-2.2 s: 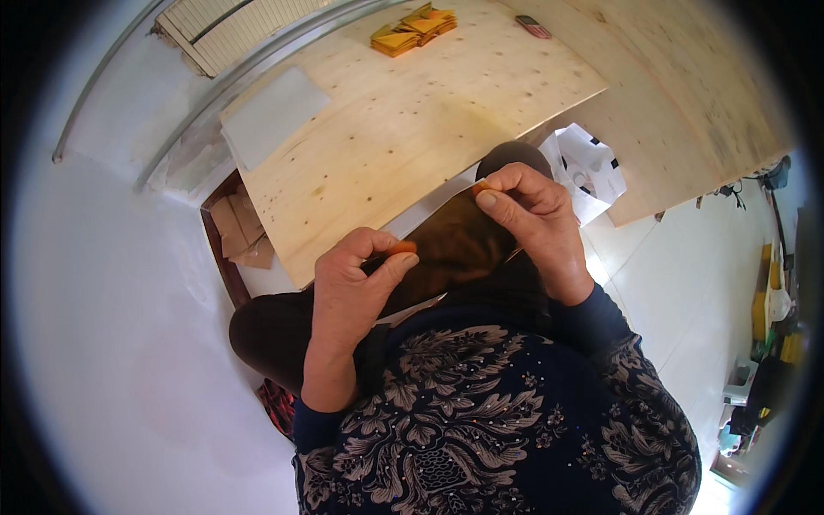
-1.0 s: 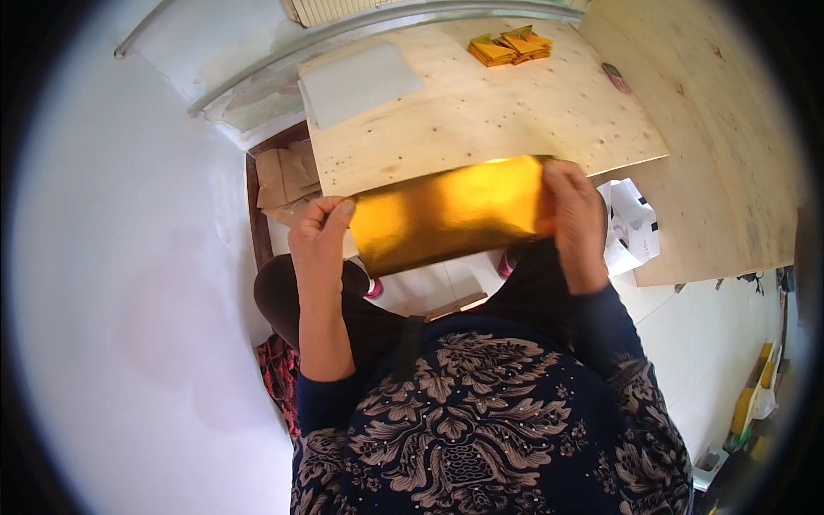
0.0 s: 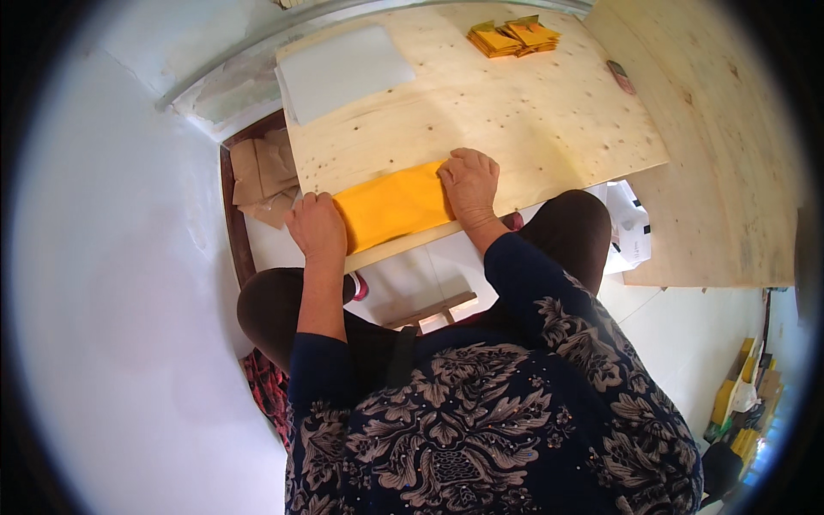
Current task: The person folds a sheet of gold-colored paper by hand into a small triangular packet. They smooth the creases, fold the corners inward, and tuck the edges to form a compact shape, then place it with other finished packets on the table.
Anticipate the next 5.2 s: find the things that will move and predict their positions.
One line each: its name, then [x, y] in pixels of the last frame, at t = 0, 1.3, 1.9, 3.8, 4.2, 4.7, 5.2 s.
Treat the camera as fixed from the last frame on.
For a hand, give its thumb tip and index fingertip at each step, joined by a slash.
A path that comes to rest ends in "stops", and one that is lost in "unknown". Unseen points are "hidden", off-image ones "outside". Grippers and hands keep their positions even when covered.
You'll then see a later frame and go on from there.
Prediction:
gold foil paper sheet: [393, 207] [388, 206] [376, 207] [437, 309] [436, 316] [383, 280] [404, 272]
left hand: [330, 206]/[327, 203] [371, 221]/[336, 196] [400, 263]/[363, 219] [433, 277]/[420, 259] [428, 276]/[419, 270] [210, 260]/[214, 249] [236, 252]/[232, 240]
right hand: [441, 173]/[446, 169] [411, 205]/[417, 164] [413, 201]/[417, 164] [446, 285]/[451, 276] [443, 293]/[446, 278] [495, 267]/[498, 253] [515, 241]/[505, 240]

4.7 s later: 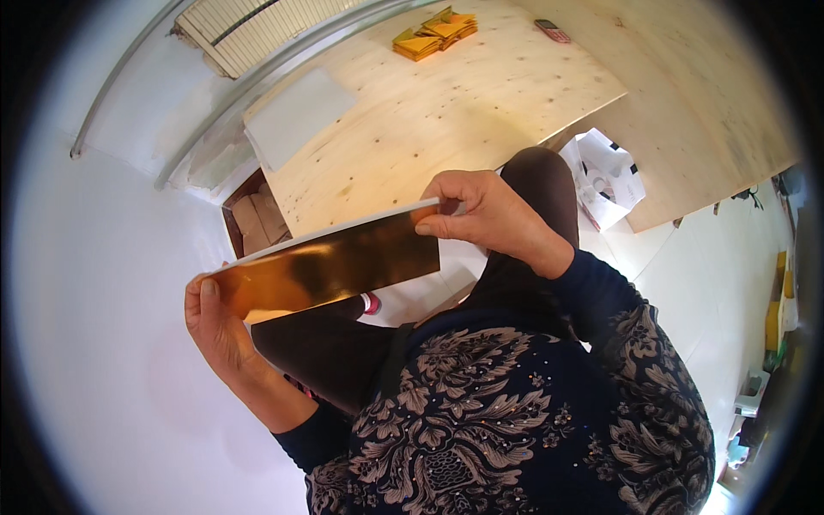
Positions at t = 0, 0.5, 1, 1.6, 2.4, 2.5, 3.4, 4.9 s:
gold foil paper sheet: [330, 265] [348, 256] [401, 275] [371, 256] [358, 249] [360, 230] [388, 266] [360, 228]
left hand: [209, 279]/[211, 273] [229, 274]/[226, 266] [384, 240]/[380, 233] [329, 228]/[323, 218] [319, 231]/[312, 226] [320, 231]/[315, 224] [372, 251]/[365, 249] [296, 240]/[299, 241]
right hand: [420, 231]/[425, 219] [421, 201]/[421, 205] [408, 244]/[413, 231] [419, 229]/[422, 224] [427, 210]/[421, 192] [504, 438]/[455, 427] [378, 242]/[379, 238] [405, 167]/[406, 170]

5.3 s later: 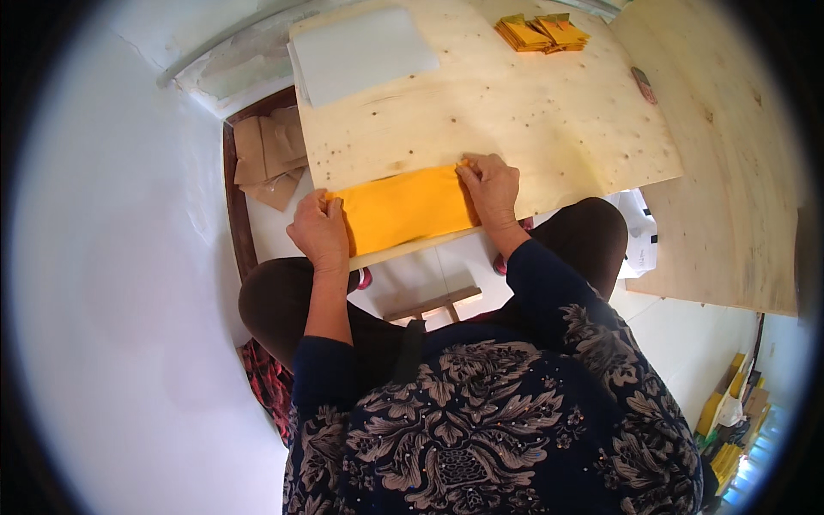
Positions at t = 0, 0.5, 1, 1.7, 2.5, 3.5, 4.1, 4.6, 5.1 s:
gold foil paper sheet: [404, 209] [417, 202] [418, 197] [396, 211] [391, 213] [396, 211] [403, 210] [401, 212] [413, 216]
left hand: [333, 203]/[322, 198] [422, 204]/[395, 167] [374, 219]/[346, 183] [371, 216]/[338, 189] [389, 243]/[360, 212] [442, 270]/[431, 227] [381, 213]/[349, 184] [372, 216]/[337, 186] [376, 221]/[353, 185]
right hand: [459, 169]/[465, 162] [458, 170]/[466, 168] [351, 209]/[352, 180] [415, 212]/[419, 170] [424, 208]/[422, 172] [438, 211]/[433, 179] [435, 214]/[435, 180] [438, 221]/[434, 185] [459, 201]/[453, 200]

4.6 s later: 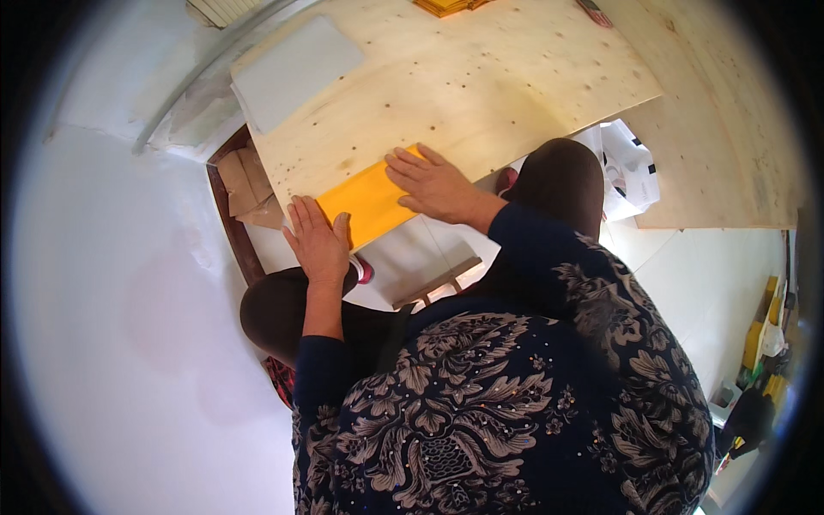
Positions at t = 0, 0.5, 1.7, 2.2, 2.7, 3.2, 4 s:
gold foil paper sheet: [366, 205] [375, 206] [338, 199] [340, 193] [344, 200] stops
left hand: [341, 215]/[304, 197] [344, 219]/[313, 193] [364, 200]/[364, 203] [370, 200]/[365, 198] [373, 205]/[365, 202] [368, 204]/[363, 203] [367, 203]/[362, 202]
right hand: [400, 204]/[388, 171] [416, 180]/[410, 180] [415, 181]/[399, 163] [417, 178]/[409, 166] [428, 213]/[408, 184] [435, 212]/[411, 181] [445, 207]/[421, 178]

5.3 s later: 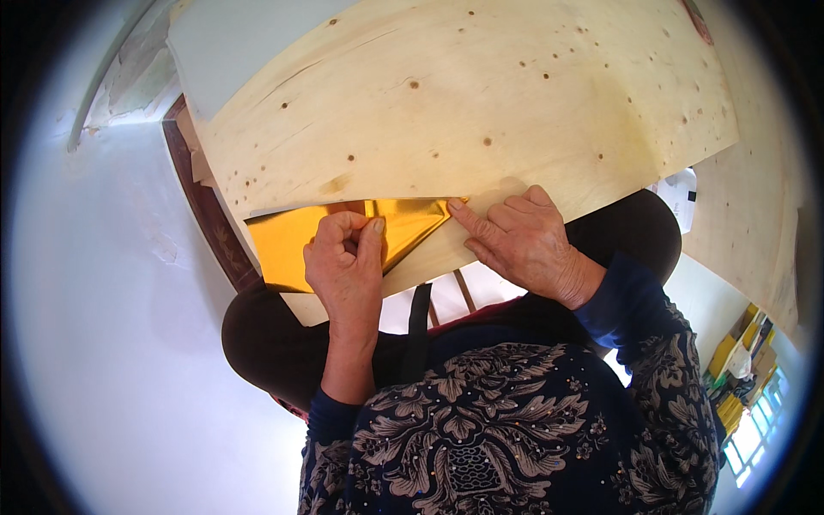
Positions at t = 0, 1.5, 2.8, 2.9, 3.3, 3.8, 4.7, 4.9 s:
gold foil paper sheet: [328, 236] [331, 230] [336, 240] [336, 241] [340, 241] [335, 239] [577, 484] [586, 508]
left hand: [376, 221]/[365, 227] [451, 241]/[382, 192] [455, 276]/[388, 218] [457, 280]/[388, 218] [458, 285]/[386, 225] [449, 278]/[389, 219] [585, 463]/[582, 448] [603, 496]/[614, 507]
right hand: [480, 243]/[453, 202] [494, 206]/[478, 173] [470, 283]/[454, 252] [471, 284]/[452, 248] [491, 229]/[485, 199] [450, 246]/[452, 220] [634, 497]/[626, 475] [629, 505]/[628, 486]

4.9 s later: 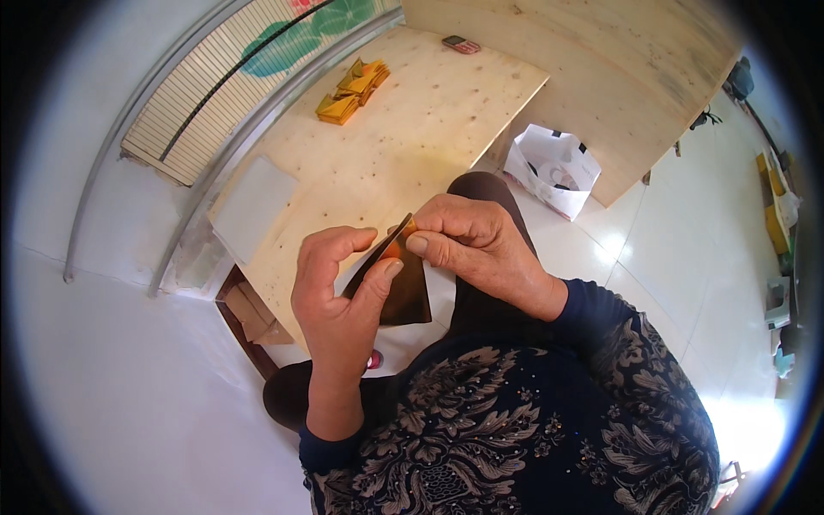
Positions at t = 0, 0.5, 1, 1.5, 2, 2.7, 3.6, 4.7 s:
gold foil paper sheet: [403, 283] [411, 292] [422, 315] [443, 309] [452, 300] [448, 300] [433, 295] [326, 298]
left hand: [395, 261]/[374, 243] [411, 266]/[391, 259] [431, 304]/[418, 299] [443, 308]/[432, 308] [445, 307]/[438, 306] [442, 305]/[439, 305] [432, 301]/[423, 304] [304, 302]/[298, 303]
right hand: [414, 247]/[410, 245] [423, 260]/[417, 254] [455, 293]/[441, 275] [468, 299]/[463, 284] [472, 307]/[464, 294] [467, 302]/[464, 295] [464, 290]/[460, 284] [364, 249]/[368, 252]

